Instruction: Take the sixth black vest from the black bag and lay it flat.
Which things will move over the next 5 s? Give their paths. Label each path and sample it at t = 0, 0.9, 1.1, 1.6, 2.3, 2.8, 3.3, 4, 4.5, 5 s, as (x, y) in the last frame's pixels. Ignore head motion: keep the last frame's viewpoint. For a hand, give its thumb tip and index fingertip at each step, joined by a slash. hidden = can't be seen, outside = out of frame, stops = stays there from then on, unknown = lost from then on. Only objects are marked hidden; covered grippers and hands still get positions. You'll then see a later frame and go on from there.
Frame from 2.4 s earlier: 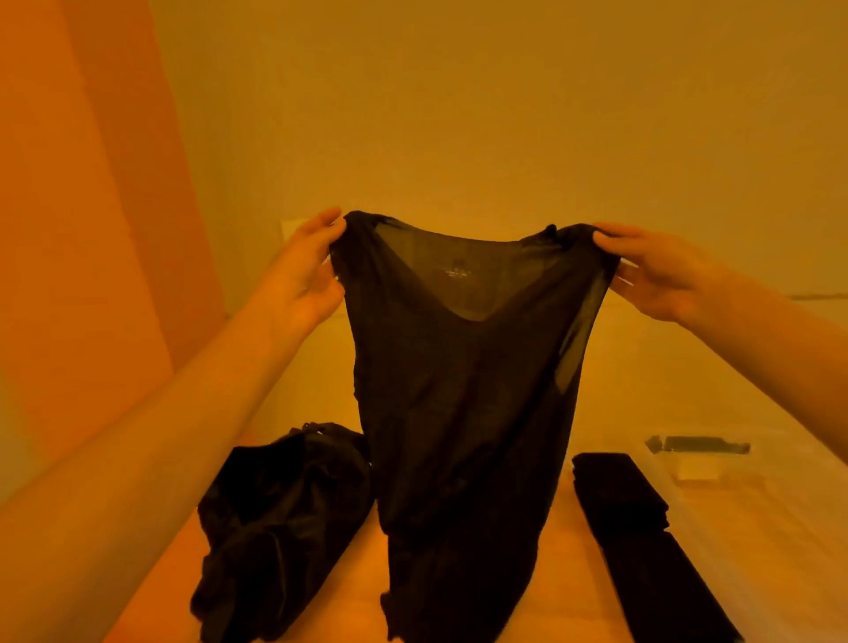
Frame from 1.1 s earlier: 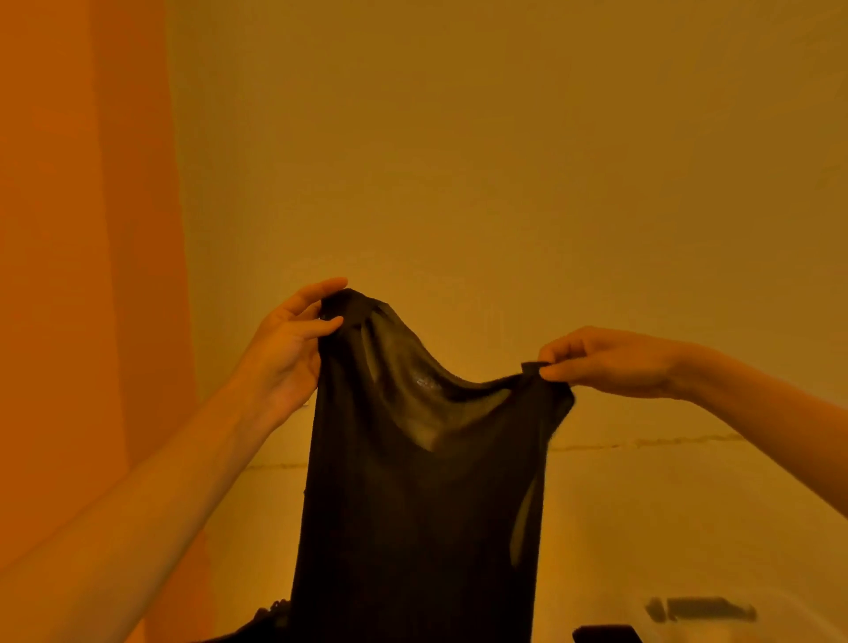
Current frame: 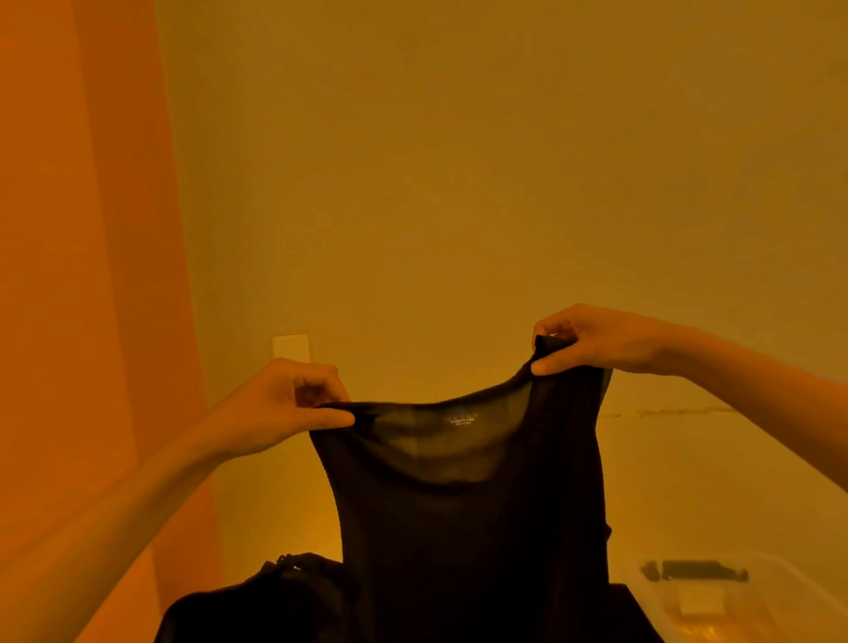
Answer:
black sleeveless vest: (474, 544) (470, 552) (465, 546) (446, 547) (425, 456) (453, 605) (444, 597) outside outside outside
left hand: (363, 409)/(351, 414) (378, 402)/(373, 409) (365, 372)/(359, 375) (346, 357)/(347, 366) (326, 197)/(311, 197) (319, 237)/(312, 236) (345, 324)/(338, 326) (407, 488)/(393, 493) (403, 496)/(390, 501) (435, 560)/(429, 554)
right hand: (528, 363)/(545, 369) (518, 314)/(540, 337) (523, 310)/(529, 350) (535, 351)/(550, 357) (543, 169)/(556, 187) (585, 195)/(586, 211) (536, 298)/(551, 319) (503, 482)/(514, 484) (494, 495)/(504, 494) (490, 538)/(489, 519)

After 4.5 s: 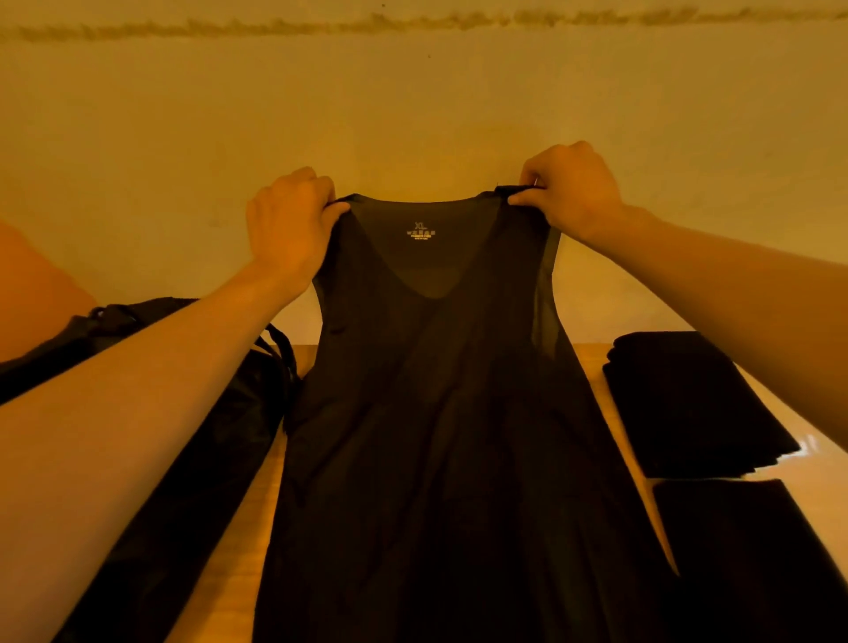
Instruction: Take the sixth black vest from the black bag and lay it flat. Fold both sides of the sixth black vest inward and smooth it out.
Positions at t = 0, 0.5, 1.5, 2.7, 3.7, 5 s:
black sleeveless vest: (450, 457) (457, 501) (457, 501) (452, 551) (452, 551) (465, 309)
left hand: (344, 195)/(321, 204) (405, 300)/(395, 289) outside outside outside unknown
right hand: (511, 195)/(527, 193) (498, 265)/(498, 234) outside outside outside unknown

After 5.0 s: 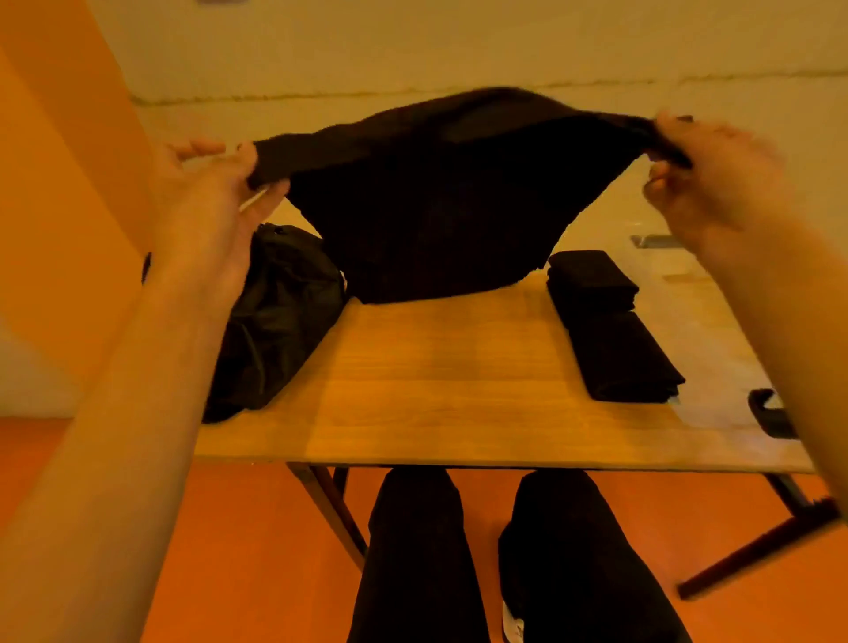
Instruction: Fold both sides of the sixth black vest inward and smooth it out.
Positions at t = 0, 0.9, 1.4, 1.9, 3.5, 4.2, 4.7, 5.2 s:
black sleeveless vest: (450, 206) (453, 389) (451, 393) (456, 413) (452, 412) (446, 433) (444, 452) (449, 386)
left hand: (262, 161)/(234, 155) (281, 499)/(295, 494) (308, 521)/(309, 546) (276, 567)/(310, 570) (312, 534)/(310, 550) (256, 631)/(273, 600) outside/(263, 627) (282, 374)/(290, 378)
right hand: (652, 119)/(662, 130) (596, 482)/(589, 487) (614, 489)/(611, 521) (632, 536)/(626, 546) (626, 525)/(610, 525) (670, 627)/(628, 581) (686, 642)/(664, 610) (624, 348)/(627, 383)

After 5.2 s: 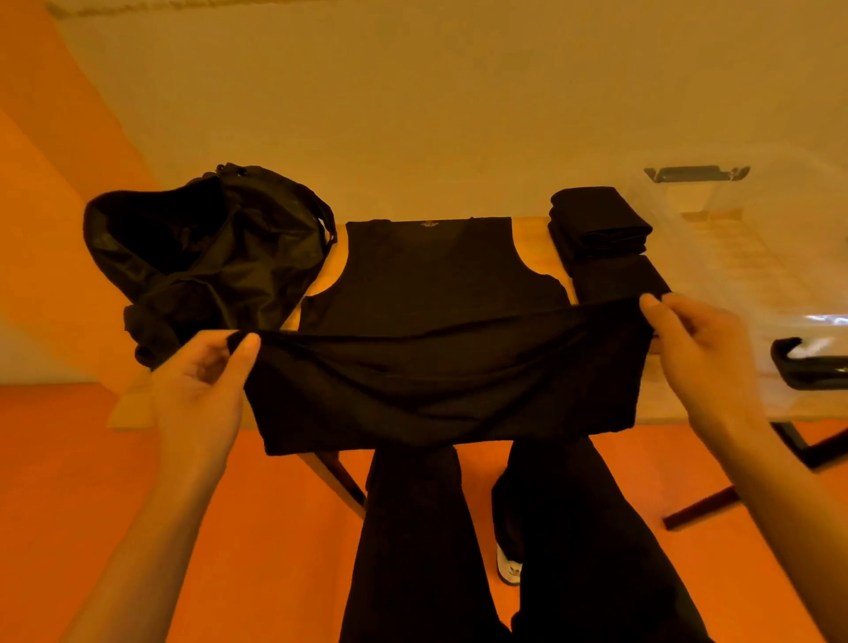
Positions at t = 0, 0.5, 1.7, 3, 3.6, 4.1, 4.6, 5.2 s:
black sleeveless vest: (444, 345) (439, 316) (440, 316) (445, 352) (447, 362) stops
left hand: (254, 339)/(264, 342) (295, 225)/(285, 233) (409, 337)/(386, 307) (375, 291)/(373, 278) (373, 273)/(374, 274) (384, 280)/(382, 267) (383, 281)/(379, 276) (381, 274)/(376, 275)
right hand: (642, 296)/(642, 336) (561, 211)/(564, 215) (495, 332)/(504, 307) (506, 295)/(507, 270) (455, 277)/(452, 274) (398, 283)/(392, 271) (395, 275)/(395, 270) (404, 283)/(416, 288)

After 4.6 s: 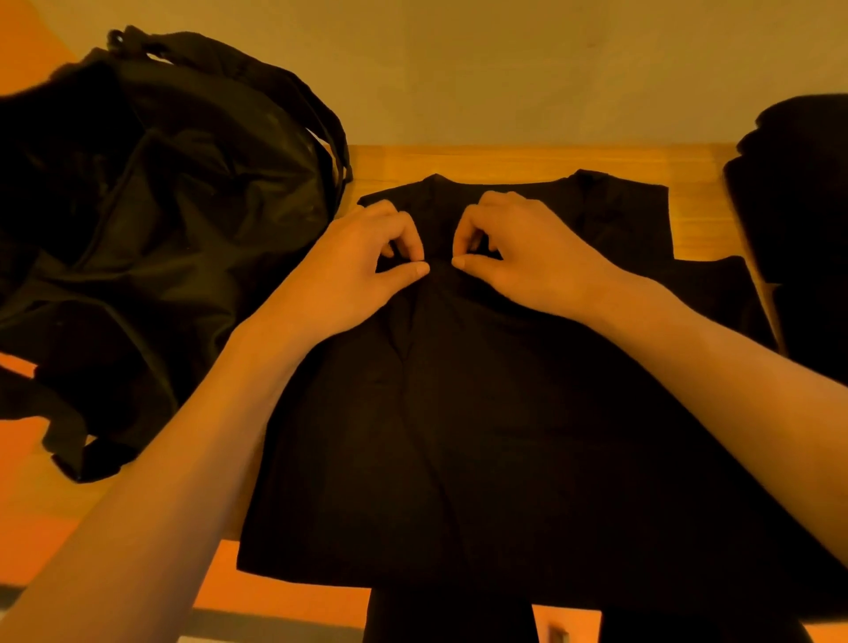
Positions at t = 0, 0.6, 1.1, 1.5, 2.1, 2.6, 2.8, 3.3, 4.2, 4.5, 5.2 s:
left hand: (427, 270)/(422, 263) (424, 255)/(416, 256) (418, 228)/(385, 262) (409, 226)/(377, 274) (403, 225)/(373, 272) (489, 350)/(441, 271) (470, 346)/(420, 267) (765, 373)/(787, 304) (762, 383)/(770, 278) (726, 369)/(703, 261) (387, 457)/(310, 370)
right hand: (448, 258)/(448, 248) (465, 280)/(484, 285) (542, 284)/(542, 267) (595, 220)/(614, 250) (645, 208)/(691, 205) (699, 440)/(737, 355) (714, 485)/(771, 404) (713, 550)/(775, 464) (743, 618)/(828, 533) (741, 520)/(793, 414) (569, 308)/(629, 235)

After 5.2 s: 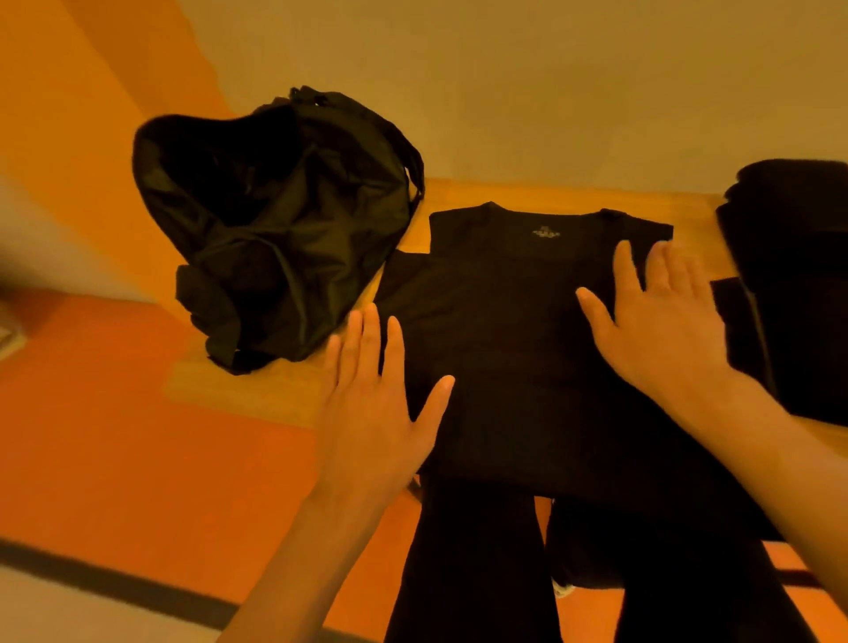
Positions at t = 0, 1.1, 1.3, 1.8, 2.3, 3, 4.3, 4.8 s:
left hand: (447, 373)/(391, 317) (443, 422)/(400, 356) (476, 360)/(442, 305) (475, 313)/(436, 263) (504, 391)/(460, 321) (489, 315)/(456, 256) (475, 215)/(466, 203) (469, 192)/(455, 193)
right hand: (586, 286)/(633, 243) (407, 285)/(417, 246) (548, 309)/(565, 266) (642, 315)/(683, 278) (646, 391)/(679, 337) (634, 304)/(680, 266) (614, 221)/(622, 218) (629, 196)/(638, 198)

